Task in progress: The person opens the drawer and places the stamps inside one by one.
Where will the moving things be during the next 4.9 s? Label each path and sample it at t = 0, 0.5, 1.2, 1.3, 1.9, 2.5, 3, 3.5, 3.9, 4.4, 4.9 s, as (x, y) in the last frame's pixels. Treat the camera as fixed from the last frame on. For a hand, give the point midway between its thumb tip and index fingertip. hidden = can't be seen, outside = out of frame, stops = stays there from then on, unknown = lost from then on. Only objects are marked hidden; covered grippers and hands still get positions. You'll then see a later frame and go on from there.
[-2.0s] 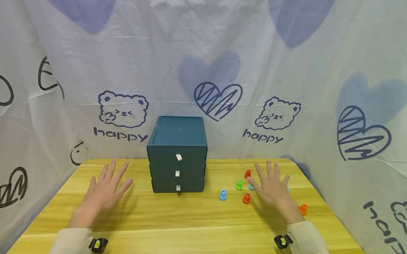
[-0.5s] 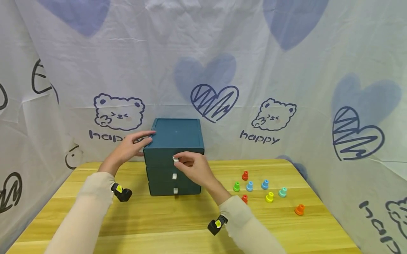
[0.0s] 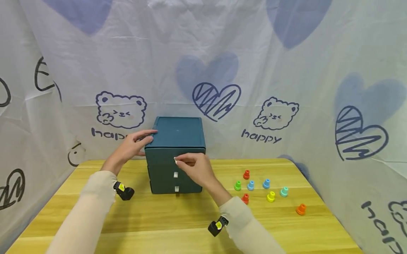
teal top drawer with white pull tab: (175, 155) (174, 164) (173, 178) (172, 179) (171, 187) stops
right hand: (176, 160) (175, 168) (173, 183) (174, 184) (172, 192) (173, 195) (187, 190) (220, 179) (226, 184) (223, 188) (220, 189)

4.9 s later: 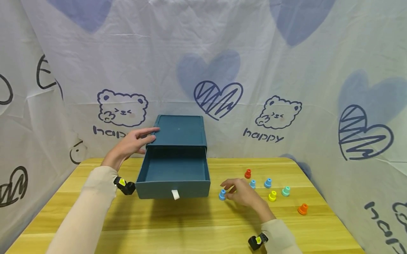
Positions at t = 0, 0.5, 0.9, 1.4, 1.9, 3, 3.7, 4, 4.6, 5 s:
blue stamp: (223, 195) (223, 196) (222, 197) (223, 195) (226, 186) (229, 165) (215, 156) (207, 153) (195, 154) (186, 155)
right hand: (221, 188) (220, 190) (219, 190) (220, 188) (222, 180) (225, 161) (212, 153) (204, 150) (192, 151) (183, 151)

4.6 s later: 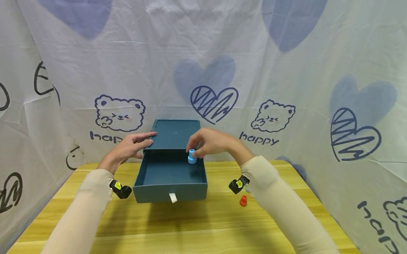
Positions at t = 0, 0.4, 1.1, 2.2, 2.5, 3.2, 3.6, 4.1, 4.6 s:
blue stamp: (192, 157) (183, 158) (171, 159) (158, 167) (157, 172) (157, 177) stops
right hand: (190, 154) (180, 155) (168, 154) (155, 164) (156, 168) (163, 158) (179, 155) (203, 153) (221, 162)

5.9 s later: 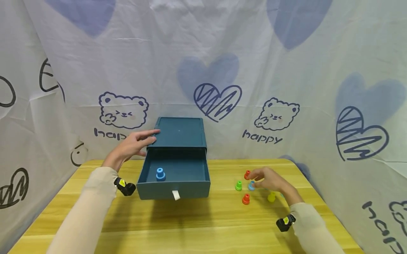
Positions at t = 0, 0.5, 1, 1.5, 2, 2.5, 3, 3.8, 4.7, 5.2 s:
light blue stamp: (252, 186) (252, 186) (251, 186) (250, 185) (250, 186) (248, 182) (245, 178) (238, 168) (226, 156) (218, 154)
right hand: (246, 180) (250, 182) (247, 181) (246, 182) (247, 183) (245, 178) (241, 173) (234, 164) (222, 154) (216, 152)

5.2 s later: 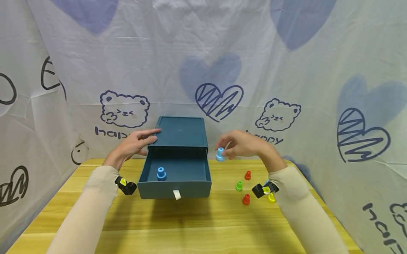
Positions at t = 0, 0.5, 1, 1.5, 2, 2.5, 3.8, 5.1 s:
light blue stamp: (220, 155) (209, 152) (199, 153) (190, 152) (183, 154) (178, 156) (165, 166) (165, 166)
right hand: (217, 152) (207, 151) (198, 151) (189, 150) (181, 152) (176, 154) (168, 157) (212, 154)

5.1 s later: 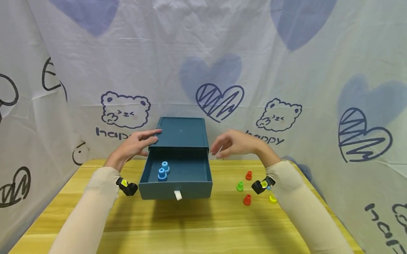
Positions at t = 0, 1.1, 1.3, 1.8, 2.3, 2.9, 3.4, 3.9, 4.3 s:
green stamp: (240, 187) (240, 187) (240, 187) (240, 187) (240, 187) (240, 186) (240, 187) (242, 184) (242, 178)
right hand: (213, 155) (236, 171) (237, 174) (239, 177) (238, 180) (238, 182) (237, 183) (239, 180) (239, 175)

